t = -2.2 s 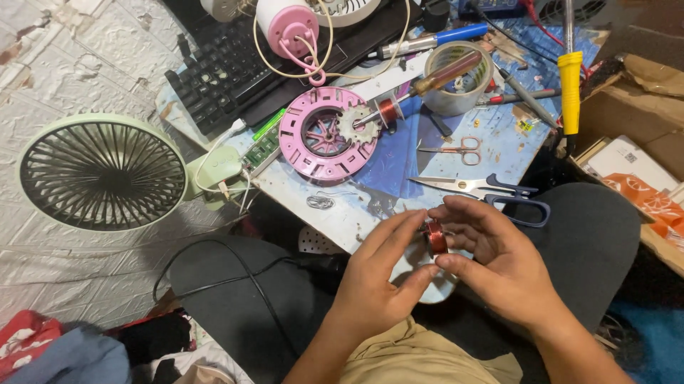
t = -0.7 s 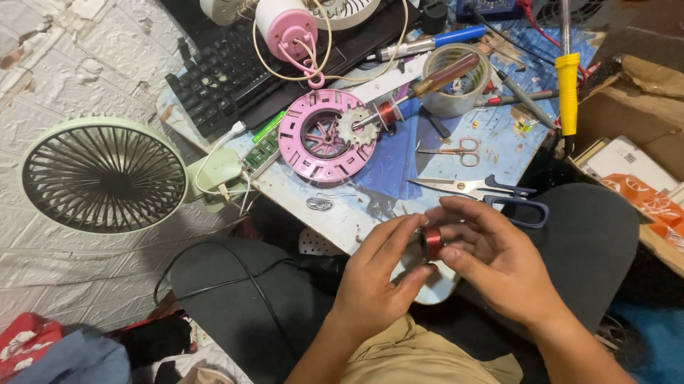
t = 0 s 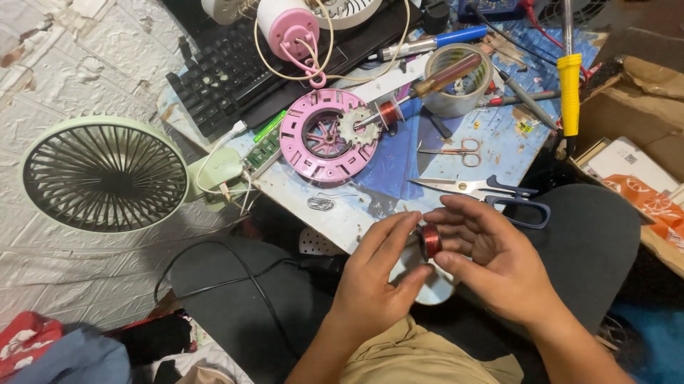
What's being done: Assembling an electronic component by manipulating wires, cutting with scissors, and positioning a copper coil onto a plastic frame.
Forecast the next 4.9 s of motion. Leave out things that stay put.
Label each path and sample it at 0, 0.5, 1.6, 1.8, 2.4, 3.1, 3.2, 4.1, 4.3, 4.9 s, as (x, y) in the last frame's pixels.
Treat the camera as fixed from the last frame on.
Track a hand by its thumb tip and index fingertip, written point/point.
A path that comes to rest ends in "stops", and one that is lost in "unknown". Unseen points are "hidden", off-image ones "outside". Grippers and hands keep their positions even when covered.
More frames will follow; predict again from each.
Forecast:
copper coil on black plastic frame: (429, 242) (423, 241) (425, 244) (424, 241) (421, 243) (420, 248) stops
left hand: (428, 266)/(415, 217) (420, 261)/(411, 220) (418, 264)/(410, 222) (429, 270)/(404, 214) (416, 260)/(406, 220) (423, 265)/(414, 231) (424, 267)/(413, 234) (421, 269)/(403, 226) (423, 270)/(403, 225) (425, 268)/(409, 225)
right hand: (440, 258)/(442, 202) (439, 254)/(437, 207) (437, 258)/(435, 207) (434, 260)/(436, 204) (434, 252)/(436, 199) (434, 260)/(438, 205) (433, 259)/(437, 204) (439, 242)/(423, 214) (431, 236)/(423, 210) (418, 220)/(416, 185)

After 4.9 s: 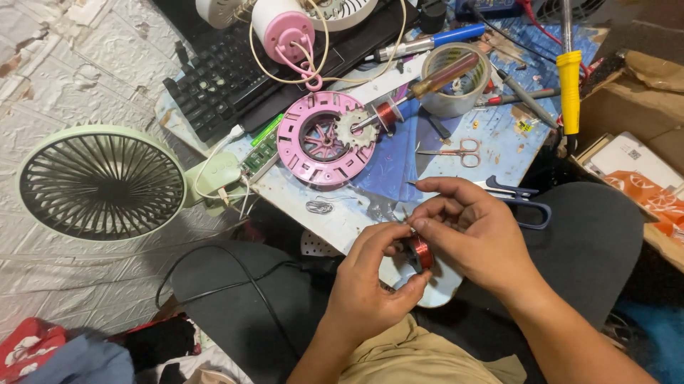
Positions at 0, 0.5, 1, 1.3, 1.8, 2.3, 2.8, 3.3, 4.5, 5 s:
copper coil on black plastic frame: (420, 253) (422, 259) (422, 258) (424, 261) (420, 253) (424, 256) (433, 258) (434, 261) (428, 258) (428, 254)
left hand: (426, 272)/(408, 228) (426, 273)/(418, 239) (425, 271)/(417, 240) (420, 274)/(424, 251) (419, 271)/(429, 261) (424, 276)/(433, 268) (440, 295)/(439, 281) (431, 278)/(424, 242) (438, 283)/(411, 235) (428, 274)/(416, 237)
right hand: (417, 223)/(415, 187) (419, 221)/(415, 184) (434, 244)/(421, 218) (433, 259)/(428, 208) (434, 271)/(434, 201) (443, 254)/(427, 217) (442, 272)/(439, 217) (445, 281)/(456, 201) (444, 279)/(447, 215) (441, 270)/(438, 218)

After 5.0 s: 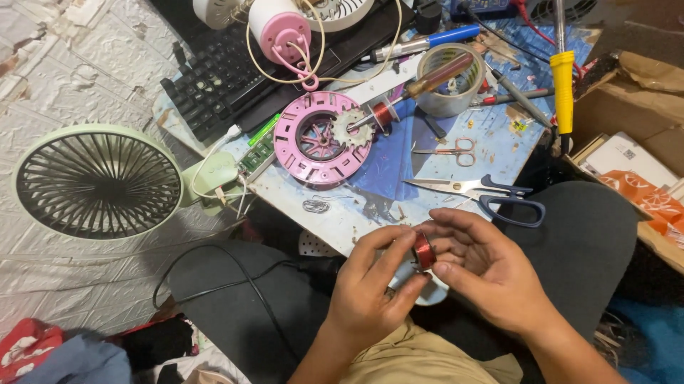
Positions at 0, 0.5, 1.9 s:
right hand: (436, 267)/(433, 216) (435, 270)/(425, 226) (437, 277)/(421, 238)

